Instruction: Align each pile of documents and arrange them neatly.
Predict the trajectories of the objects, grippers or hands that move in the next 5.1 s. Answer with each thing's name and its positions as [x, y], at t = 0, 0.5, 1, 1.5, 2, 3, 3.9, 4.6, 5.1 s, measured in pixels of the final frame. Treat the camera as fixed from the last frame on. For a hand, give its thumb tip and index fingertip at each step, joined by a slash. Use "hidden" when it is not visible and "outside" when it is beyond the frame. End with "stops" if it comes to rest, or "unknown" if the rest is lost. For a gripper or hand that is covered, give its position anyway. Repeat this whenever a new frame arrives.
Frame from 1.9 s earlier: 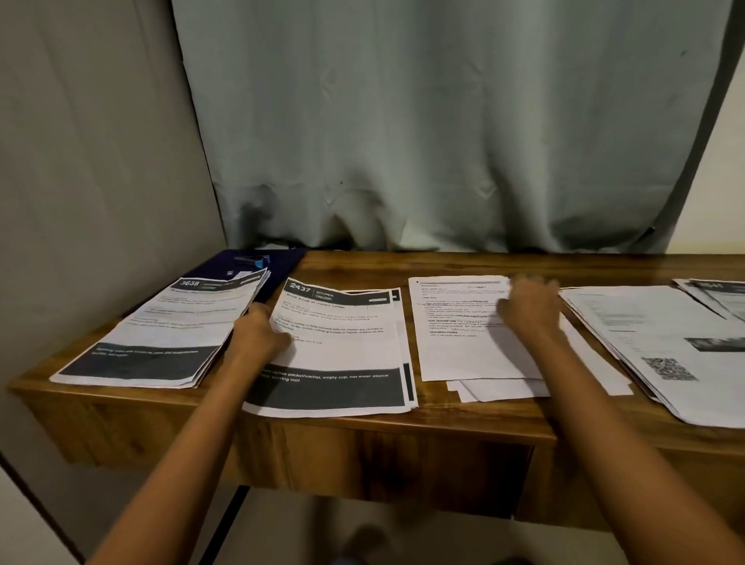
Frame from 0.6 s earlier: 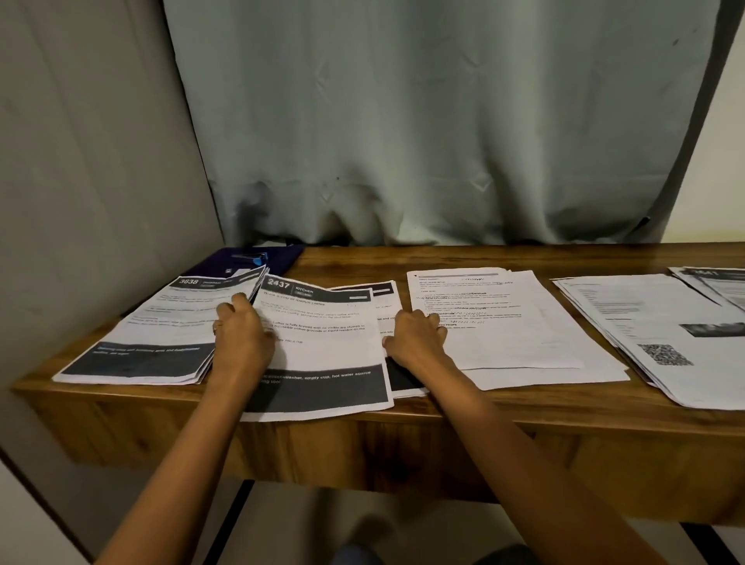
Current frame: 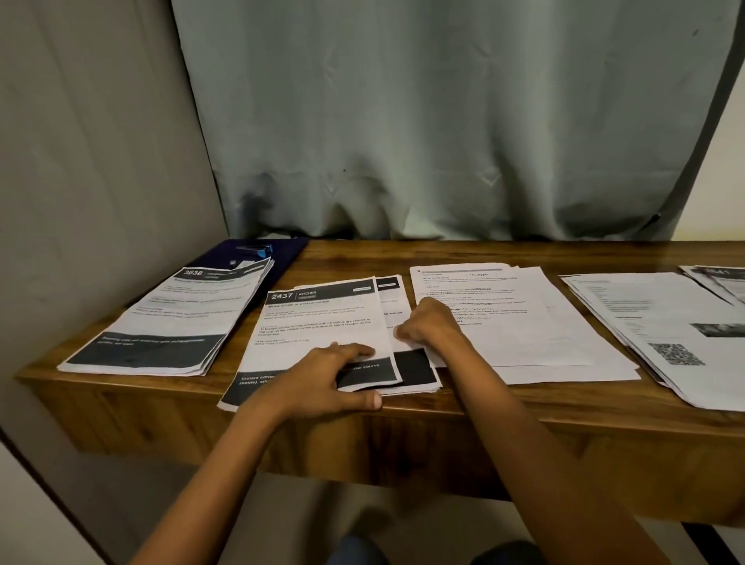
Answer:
document pile with dark-banded 2437 cover: [320, 338] [328, 334] [322, 336] [322, 333] [328, 329] [317, 352] stops
left hand: [384, 395]/[378, 345] [369, 374]/[374, 355] [350, 360]/[344, 361] [347, 347]/[351, 347] [382, 349]/[392, 343] [359, 309]/[359, 316] [360, 300]/[355, 321] [364, 306]/[359, 319] [361, 314]/[360, 312]
right hand: [397, 334]/[408, 325] [421, 332]/[425, 328] [417, 314]/[425, 342] [401, 326]/[410, 308] [388, 305]/[394, 324] [387, 314]/[398, 312] [396, 313]/[402, 295] [378, 317]/[366, 323] [408, 313]/[413, 313]

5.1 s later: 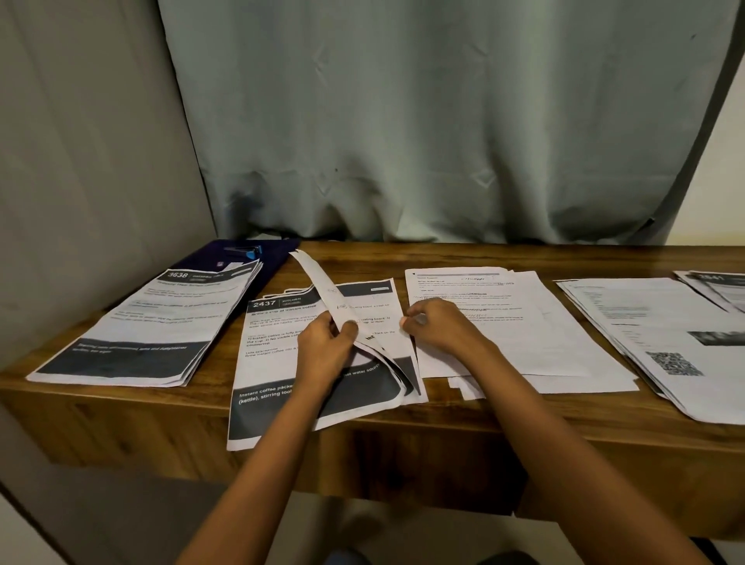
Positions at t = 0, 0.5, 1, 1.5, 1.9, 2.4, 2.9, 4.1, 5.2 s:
document pile with dark-banded 2437 cover: [307, 360] [306, 359] [300, 361] [299, 359] [298, 357] [294, 355] [311, 349] [340, 215] [346, 222]
white printed text sheets: [484, 320] [484, 320] [484, 320] [478, 323] [477, 319] [466, 295] [401, 334] hidden hidden
left hand: [352, 321]/[351, 318] [356, 310]/[356, 324] [349, 316]/[351, 325] [349, 313]/[355, 324] [350, 311]/[355, 325] [335, 308]/[345, 322] [359, 278]/[366, 301] [282, 201]/[279, 205] [288, 198]/[287, 194]
right hand: [400, 319]/[406, 319] [382, 283]/[385, 307] [392, 300]/[389, 309] [497, 321]/[535, 303] [485, 323]/[538, 307] [500, 268]/[512, 262] [408, 298]/[409, 300] [395, 227]/[400, 209] [405, 210]/[393, 214]

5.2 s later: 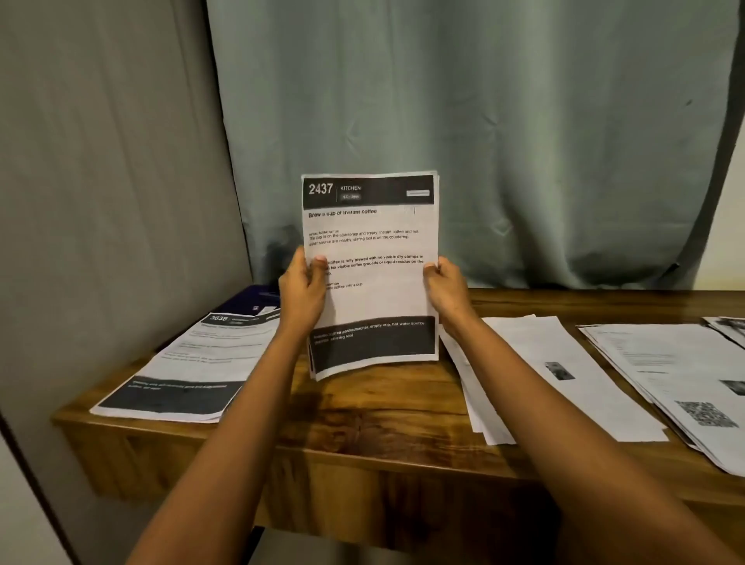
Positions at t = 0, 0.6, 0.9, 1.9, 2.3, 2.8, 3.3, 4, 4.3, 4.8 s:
document pile with dark-banded 2437 cover: [372, 273] [373, 299] [373, 346] [364, 392] [375, 407] [376, 416] stops
left hand: [323, 254]/[322, 249] [320, 280]/[324, 275] [321, 316]/[330, 314] [300, 309]/[314, 302] [317, 323]/[322, 316] [363, 329]/[367, 316] [370, 340]/[373, 328] [369, 342]/[374, 328] [367, 329]/[372, 334] [365, 344]/[369, 330]
right hand: [427, 262]/[415, 265] [431, 284]/[418, 287] [428, 342]/[420, 343] [405, 354]/[405, 353] [414, 336]/[412, 331] [415, 340]/[415, 332] [415, 339]/[415, 331] [411, 332]/[413, 326] [408, 329]/[409, 333] [410, 337]/[418, 331]

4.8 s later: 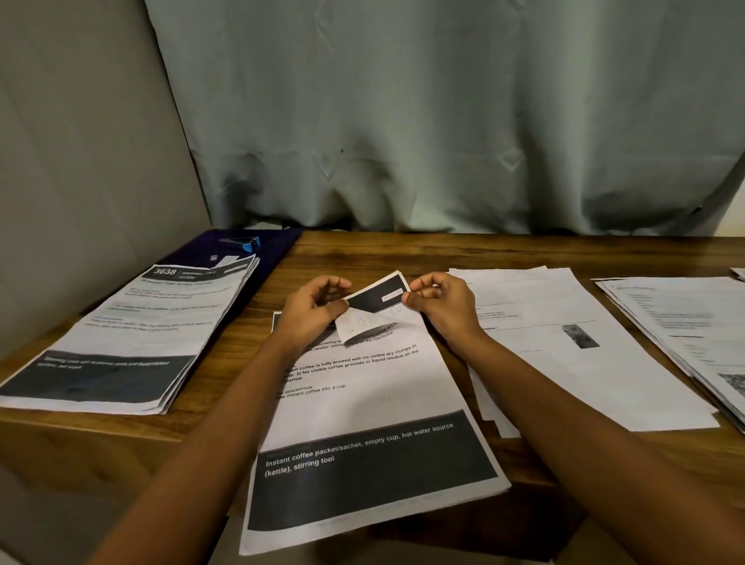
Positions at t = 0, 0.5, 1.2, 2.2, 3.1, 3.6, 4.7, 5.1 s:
left hand: [346, 305]/[351, 288] [350, 294]/[357, 279] [347, 302]/[346, 299] [348, 286]/[358, 296] [343, 310]/[355, 279] [341, 289]/[351, 302] [364, 314]/[360, 296] [352, 316]/[350, 293]
right hand: [401, 296]/[412, 289] [400, 292]/[399, 289] [400, 299]/[408, 281] [388, 287]/[378, 302] [406, 290]/[399, 288] [398, 271]/[380, 294] [378, 318]/[375, 293] [380, 324]/[394, 290]

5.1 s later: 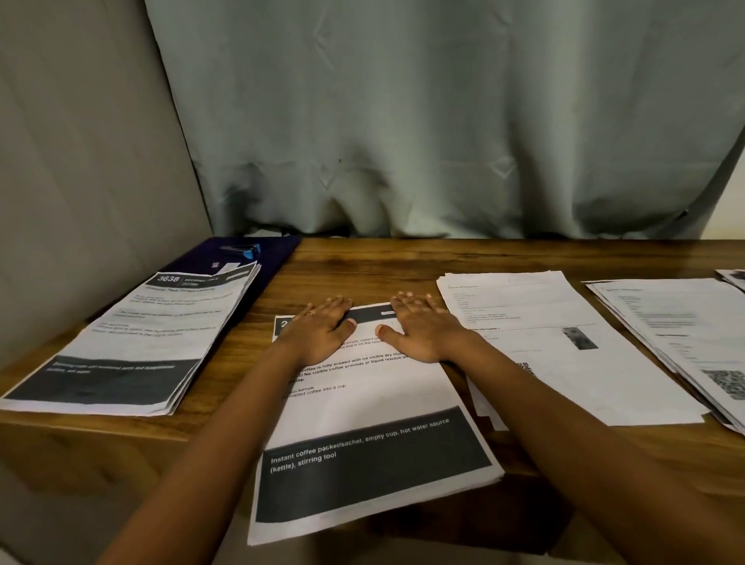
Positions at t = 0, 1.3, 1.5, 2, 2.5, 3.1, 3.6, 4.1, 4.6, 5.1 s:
document pile with dark-banded 2437 cover: [361, 396] [355, 385] [352, 388] [351, 379] [348, 336] [347, 338] [354, 339] [356, 205] [336, 235] [340, 324]
left hand: [351, 320]/[349, 297] [314, 329]/[291, 305] [324, 329]/[310, 294] [336, 529]/[325, 427] [307, 415]/[314, 362] [309, 348]/[297, 336] [288, 335]/[275, 329] [273, 231]/[269, 221] [271, 275]/[259, 253] [272, 329]/[264, 318]
right hand: [379, 327]/[392, 294] [382, 410]/[412, 355] [372, 433]/[383, 349] [352, 497]/[336, 423] [317, 410]/[318, 363] [369, 346]/[402, 331] [402, 327]/[406, 322] [405, 242]/[406, 223] [397, 277]/[399, 260] [378, 338]/[393, 319]

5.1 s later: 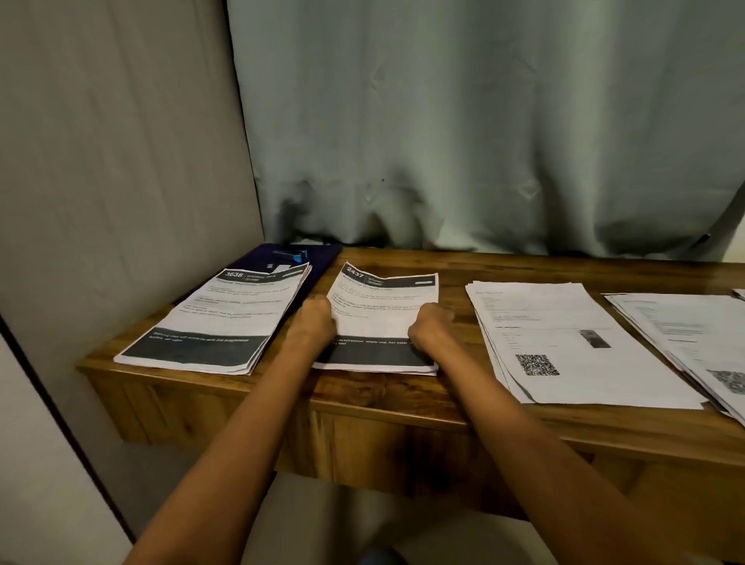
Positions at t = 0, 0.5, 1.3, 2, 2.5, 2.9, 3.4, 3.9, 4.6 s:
white document pile with QR code and small photo: [563, 343] [563, 343] [563, 343] [551, 346] [537, 340] [533, 348] [547, 355] [548, 364] [548, 373]
left hand: [326, 316]/[319, 308] [380, 367]/[370, 321] [479, 328]/[462, 300] [527, 343]/[497, 303] [459, 314]/[470, 277] [473, 328]/[474, 293] [526, 345]/[492, 297] [548, 314]/[508, 278] [539, 308]/[522, 283]
right hand: [415, 330]/[428, 315] [391, 375]/[420, 319] [524, 307]/[533, 293] [586, 343]/[582, 342] [624, 345]/[626, 357] [605, 352]/[615, 345] [561, 325]/[599, 302] [568, 330]/[588, 310] [578, 313]/[597, 307]

